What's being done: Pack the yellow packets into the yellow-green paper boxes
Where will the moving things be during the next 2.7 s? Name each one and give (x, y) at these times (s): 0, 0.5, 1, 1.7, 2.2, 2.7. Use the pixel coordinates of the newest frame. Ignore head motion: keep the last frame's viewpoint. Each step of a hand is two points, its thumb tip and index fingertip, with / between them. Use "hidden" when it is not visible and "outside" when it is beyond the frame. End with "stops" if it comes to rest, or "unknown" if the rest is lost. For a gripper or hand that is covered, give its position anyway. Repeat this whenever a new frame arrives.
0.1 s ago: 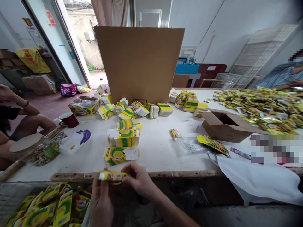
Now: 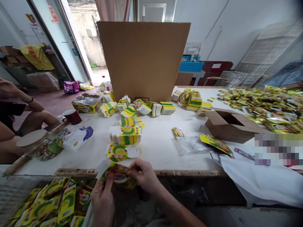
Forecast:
yellow-green paper box: (117, 173) (127, 176) (133, 179) (131, 179) (132, 175) (122, 175)
left hand: (109, 173)/(108, 168) (136, 179)/(127, 162) (136, 182)/(128, 168) (135, 186)/(128, 169) (132, 182)/(127, 163) (125, 179)/(113, 169)
right hand: (130, 171)/(130, 171) (140, 167)/(147, 145) (133, 163)/(129, 159) (137, 178)/(127, 167) (138, 181)/(132, 177) (129, 171)/(128, 156)

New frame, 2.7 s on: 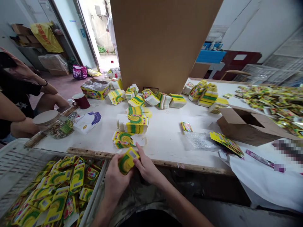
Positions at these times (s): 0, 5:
left hand: (131, 164)/(120, 153) (77, 175)/(99, 162)
right hand: (135, 157)/(135, 143) (132, 143)/(133, 138)

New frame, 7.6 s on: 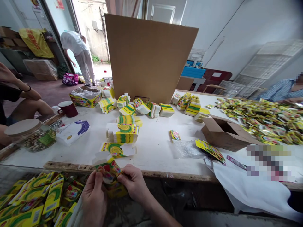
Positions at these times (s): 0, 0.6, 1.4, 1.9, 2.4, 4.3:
yellow-green paper box: (109, 172) (113, 181) (119, 177) (120, 176) (124, 180) (45, 207)
yellow-green paper box: (116, 149) (116, 149) (116, 149) (116, 149) (116, 149) (103, 176)
left hand: (101, 171)/(100, 170) (119, 193)/(111, 163) unknown
right hand: (117, 178)/(116, 183) (123, 184)/(116, 180) (121, 184)/(118, 170) (126, 190)/(122, 181) (128, 169)/(124, 159) (110, 182)/(111, 179)

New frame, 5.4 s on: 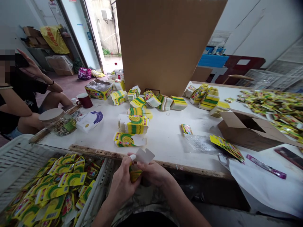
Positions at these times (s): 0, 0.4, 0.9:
yellow-green paper box: (136, 169) (130, 163) (133, 163)
left hand: (138, 172)/(134, 157) (134, 166)/(130, 154) (134, 171)/(130, 157)
right hand: (138, 164)/(129, 157) (136, 166)/(129, 152) (140, 169)/(135, 165)

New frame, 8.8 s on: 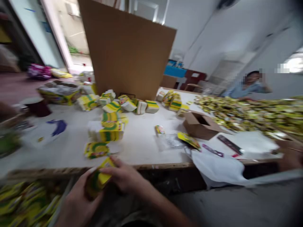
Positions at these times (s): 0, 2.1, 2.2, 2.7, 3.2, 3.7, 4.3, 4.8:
yellow-green paper box: (99, 149) (85, 171) (89, 169) (96, 184) (104, 183) (101, 173) (101, 178) (99, 177)
left hand: (105, 190)/(94, 171) (77, 175)/(86, 167) (86, 173)/(87, 167) (107, 188)/(98, 165) (110, 186)/(105, 173) (108, 183)/(100, 168) (106, 184)/(100, 169) (103, 182)/(95, 170)
right hand: (108, 181)/(100, 171) (95, 181)/(96, 172) (102, 171)/(100, 172) (106, 184)/(98, 172) (108, 171)/(100, 165) (106, 175)/(102, 157) (108, 180)/(103, 170) (106, 167)/(102, 162)

